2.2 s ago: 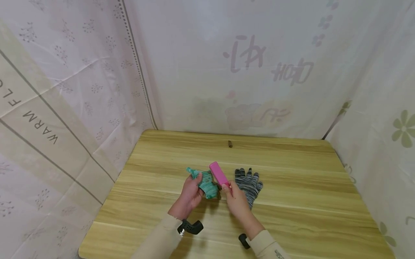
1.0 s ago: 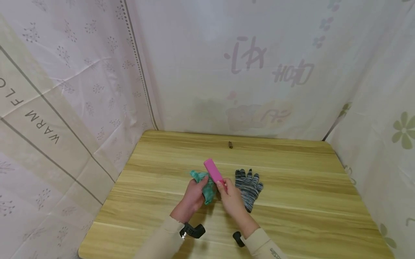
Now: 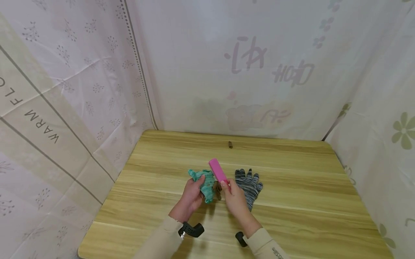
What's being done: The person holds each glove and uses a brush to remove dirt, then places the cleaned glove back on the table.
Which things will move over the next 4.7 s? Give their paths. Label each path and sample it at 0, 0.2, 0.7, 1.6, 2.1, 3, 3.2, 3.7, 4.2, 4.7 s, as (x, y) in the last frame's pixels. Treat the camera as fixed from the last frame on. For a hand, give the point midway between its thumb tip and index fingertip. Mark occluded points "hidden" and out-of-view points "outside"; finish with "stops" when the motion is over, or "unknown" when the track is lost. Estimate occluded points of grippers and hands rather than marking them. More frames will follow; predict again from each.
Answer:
pink brush: (221, 178) (221, 178) (227, 176) (212, 184) (218, 184) (222, 181) (223, 181) (223, 181) (227, 179) (215, 178)
right hand: (229, 182) (229, 182) (235, 181) (220, 188) (226, 188) (230, 186) (231, 186) (231, 186) (234, 184) (223, 183)

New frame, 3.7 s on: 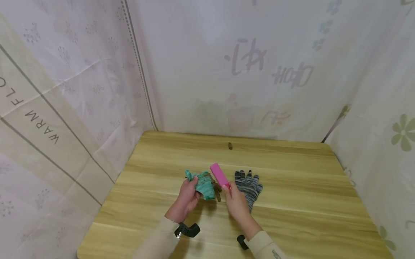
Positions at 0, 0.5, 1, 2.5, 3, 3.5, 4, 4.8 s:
pink brush: (223, 182) (227, 180) (215, 179) (225, 178) (224, 178) (224, 179) (216, 183) (220, 182)
right hand: (231, 187) (234, 185) (223, 184) (233, 183) (232, 184) (231, 184) (223, 187) (228, 187)

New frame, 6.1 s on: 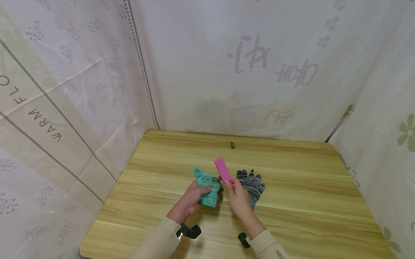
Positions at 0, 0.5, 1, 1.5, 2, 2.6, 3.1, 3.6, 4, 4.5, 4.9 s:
green knit glove: (207, 186) (210, 189) (208, 187) (208, 186) (209, 187) (208, 187) (207, 185) (204, 183) (201, 182) (196, 180) (195, 178)
pink brush: (227, 177) (227, 178) (220, 181) (223, 181) (224, 179) (227, 179) (224, 180) (229, 179) (229, 179) (232, 184) (247, 187)
left hand: (220, 185) (221, 190) (216, 180) (217, 181) (217, 182) (216, 182) (216, 180) (212, 178) (206, 175) (203, 173) (205, 176)
right hand: (234, 182) (234, 182) (228, 186) (230, 185) (232, 184) (234, 182) (232, 184) (236, 183) (237, 183) (240, 189) (255, 193)

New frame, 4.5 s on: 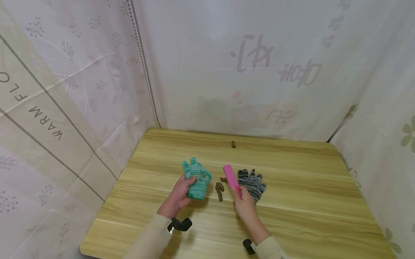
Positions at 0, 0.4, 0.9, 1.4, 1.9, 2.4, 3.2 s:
green knit glove: (197, 179) (196, 177) (203, 171) (206, 168) (204, 170) (203, 167) (203, 167)
pink brush: (233, 183) (249, 187) (273, 186) (278, 185) (280, 186) stops
left hand: (204, 172) (206, 176) (207, 169) (208, 167) (203, 166) (207, 165) (233, 177)
right hand: (241, 188) (256, 193) (280, 192) (288, 190) (291, 189) (286, 182) (248, 179)

